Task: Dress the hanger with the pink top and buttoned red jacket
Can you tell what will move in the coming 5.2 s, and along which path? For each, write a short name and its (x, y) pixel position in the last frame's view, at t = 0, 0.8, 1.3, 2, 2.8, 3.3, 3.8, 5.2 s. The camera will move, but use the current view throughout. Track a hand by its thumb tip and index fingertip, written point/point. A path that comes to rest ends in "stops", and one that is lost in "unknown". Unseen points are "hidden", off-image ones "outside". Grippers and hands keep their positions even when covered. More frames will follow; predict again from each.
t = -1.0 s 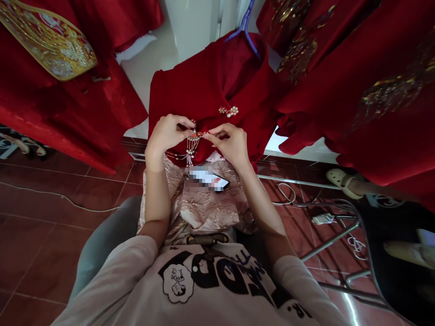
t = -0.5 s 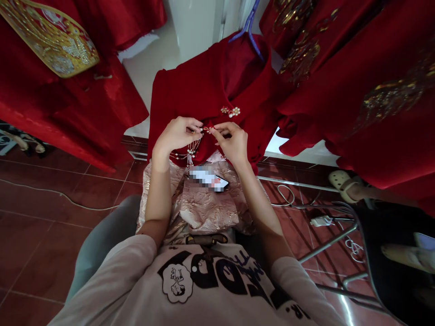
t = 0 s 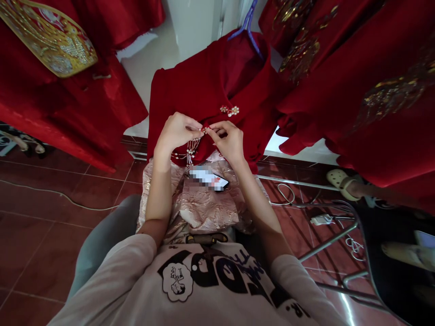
left hand: (200, 135)/(202, 129) (194, 132)/(203, 130) (189, 156)/(196, 155) (195, 161)/(203, 164) (192, 160)/(200, 160) (200, 160)/(196, 158) (196, 157)/(196, 155) (197, 161)/(196, 161)
right hand: (207, 129)/(207, 130) (206, 130)/(206, 131) (235, 145)/(235, 150) (234, 162)/(230, 159) (221, 158)/(225, 153) (205, 159)/(206, 152) (204, 156)/(207, 151) (206, 159)/(207, 160)

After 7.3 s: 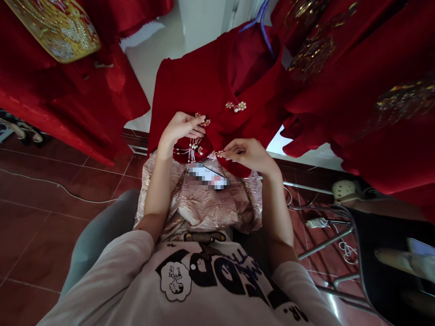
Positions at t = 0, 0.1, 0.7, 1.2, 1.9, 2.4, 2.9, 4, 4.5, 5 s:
red jacket with pearl buttons: (213, 100) (213, 100) (214, 99) (215, 99) (217, 100) (218, 97) (217, 99) (215, 105) (160, 143) (160, 143)
pink brocade top: (202, 200) (202, 200) (202, 200) (202, 200) (202, 200) (202, 200) (202, 200) (207, 165) stops
left hand: (206, 116)/(204, 126) (207, 118)/(204, 126) (203, 119)/(200, 130) (231, 118)/(236, 106) (237, 113)/(239, 111) (238, 110)/(242, 113) (225, 112)/(222, 87) (152, 117)/(154, 113) (190, 42)/(195, 44) (192, 64)/(184, 77)
right hand: (219, 155)/(223, 155) (218, 155)/(222, 156) (219, 158)/(223, 158) (225, 172)/(229, 172) (225, 173)/(228, 173) (223, 169)/(224, 167) (253, 87)/(239, 76) (289, 86)/(291, 114) (294, 88)/(289, 98) (301, 87)/(288, 93)

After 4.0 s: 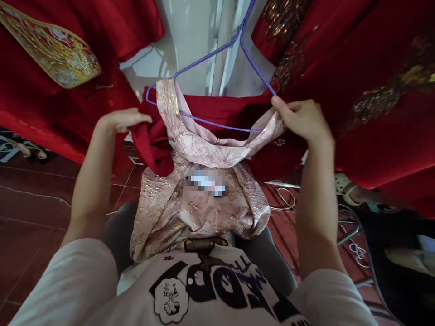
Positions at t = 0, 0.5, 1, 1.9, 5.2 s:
red jacket with pearl buttons: (207, 116) (158, 154) stops
pink brocade top: (204, 172) (201, 172) (201, 172) (203, 198) (207, 195)
left hand: (149, 130)/(151, 127) (180, 65)/(185, 66) (183, 82)/(177, 94) (180, 127)/(177, 140) (221, 137)/(220, 144)
right hand: (272, 95)/(278, 120) (277, 97)/(274, 106) (284, 96)/(273, 101) (259, 136)/(256, 142) (289, 101)/(292, 118)

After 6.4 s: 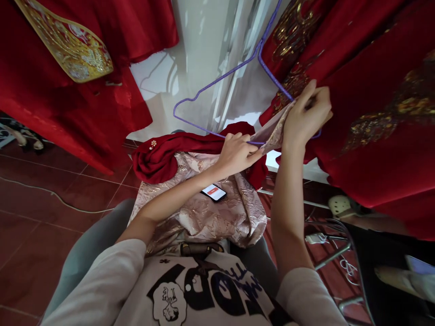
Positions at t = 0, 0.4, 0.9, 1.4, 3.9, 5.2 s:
red jacket with pearl buttons: (167, 154) (167, 154) (167, 154) (167, 154) (153, 115) (202, 121)
pink brocade top: (207, 204) (211, 200) (205, 179) (205, 176) (207, 176) (204, 207)
purple wire hanger: (257, 54) (257, 53) (254, 53) (253, 53) (253, 51) (248, 57)
left hand: (259, 148)/(247, 159) (233, 118)/(223, 135) (157, 89)/(148, 113) (182, 62)/(170, 86) (155, 63)/(146, 72) (203, 70)/(199, 87)
right hand: (315, 80)/(304, 106) (306, 84)/(300, 116) unknown

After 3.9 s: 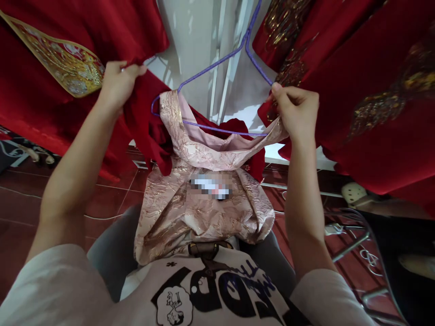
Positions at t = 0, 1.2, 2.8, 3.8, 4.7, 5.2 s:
red jacket with pearl buttons: (148, 122) (195, 123) (219, 110) (212, 110) (213, 114) (214, 114)
pink brocade top: (207, 177) (206, 211) stops
purple wire hanger: (243, 45) (239, 53) stops
left hand: (147, 70)/(140, 80) (195, 70)/(192, 88) (222, 101)/(224, 68) (213, 135)/(218, 114) unknown

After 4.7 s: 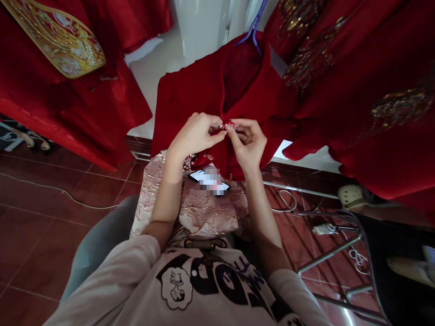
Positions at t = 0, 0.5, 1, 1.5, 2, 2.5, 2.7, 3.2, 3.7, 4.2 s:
right hand: (227, 126)/(229, 122) (232, 127)/(230, 114) (225, 128)/(226, 113) (222, 124)/(223, 113) (225, 117)/(225, 110) (225, 122)/(226, 109) (227, 121)/(227, 108) (220, 147)/(242, 113) (274, 135)/(270, 131) (220, 160)/(223, 147)

